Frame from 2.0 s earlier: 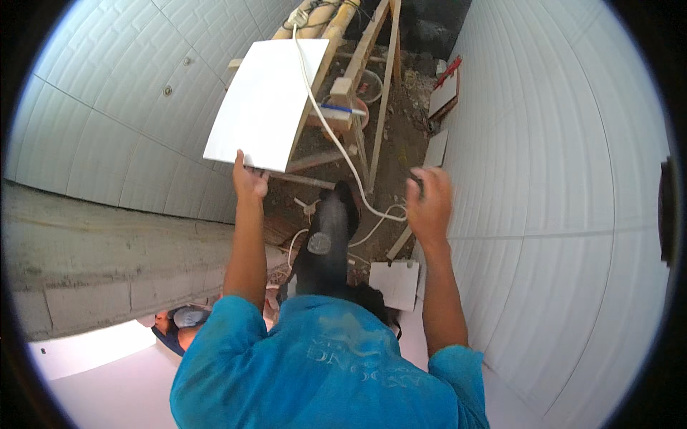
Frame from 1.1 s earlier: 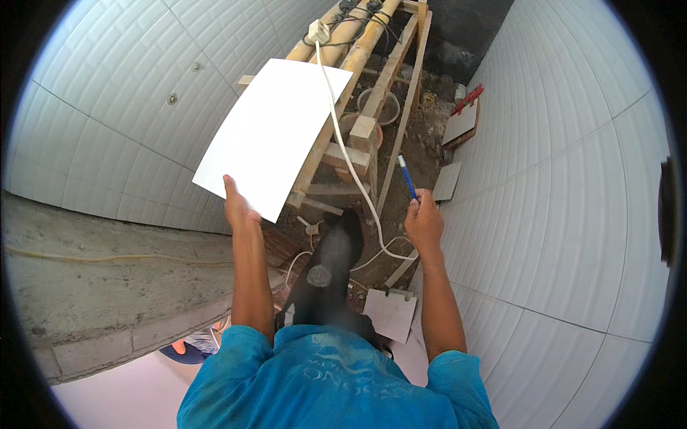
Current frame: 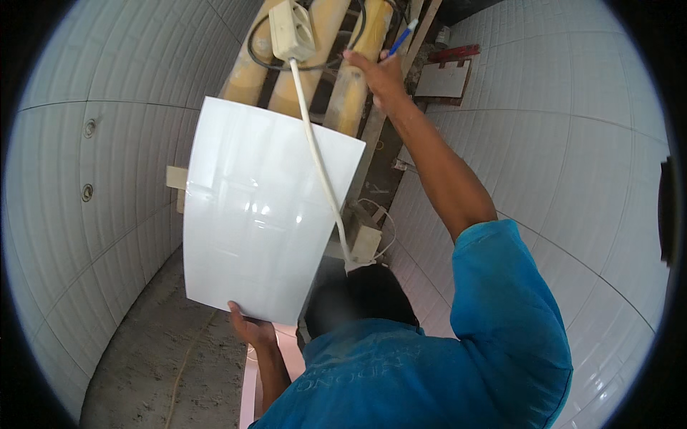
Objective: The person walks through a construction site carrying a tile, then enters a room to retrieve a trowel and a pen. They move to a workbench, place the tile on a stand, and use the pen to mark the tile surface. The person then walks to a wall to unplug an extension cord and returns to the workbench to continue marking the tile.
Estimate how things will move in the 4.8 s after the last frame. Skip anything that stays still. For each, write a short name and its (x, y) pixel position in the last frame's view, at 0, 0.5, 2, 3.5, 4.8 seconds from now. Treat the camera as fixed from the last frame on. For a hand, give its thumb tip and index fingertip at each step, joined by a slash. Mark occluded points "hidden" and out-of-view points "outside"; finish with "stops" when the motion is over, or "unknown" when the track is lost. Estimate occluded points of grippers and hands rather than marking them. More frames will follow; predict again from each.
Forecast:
white ceramic tile: (266, 209) (276, 212) (268, 210) (262, 210) (196, 2)
blue pen with white cap: (400, 40) (394, 34) outside outside hidden
white extension socket with cord: (291, 30) (291, 30) outside outside hidden
left hand: (229, 305)/(238, 289) (239, 296)/(236, 291) (212, 202)/(182, 204) (180, 158)/(184, 171) (98, 220)/(116, 202)
right hand: (351, 57)/(360, 56) (352, 63)/(364, 63) outside (287, 43)/(302, 28) unknown

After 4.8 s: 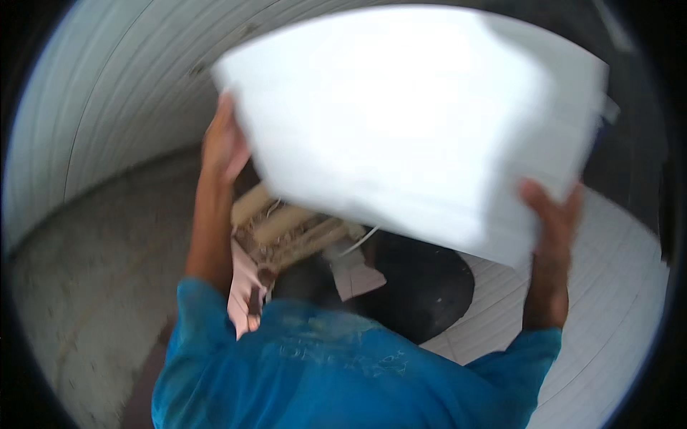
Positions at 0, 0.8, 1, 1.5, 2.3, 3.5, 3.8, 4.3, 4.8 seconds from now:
white ceramic tile: (408, 129) (420, 53) (399, 44) (398, 49) (445, 44) hidden hidden hidden hidden
blue pen with white cap: (603, 121) (514, 45) (473, 28) (469, 37) (617, 84) hidden hidden hidden hidden
left hand: (210, 135)/(227, 127) (299, 140)/(279, 135) (299, 142)/(283, 135) (308, 137)/(286, 134) (223, 65)/(225, 69) unknown
right hand: (495, 190)/(497, 158) (480, 48)/(477, 48) (441, 35)/(442, 38) (434, 39)/(439, 42) (575, 86)/(555, 49) unknown

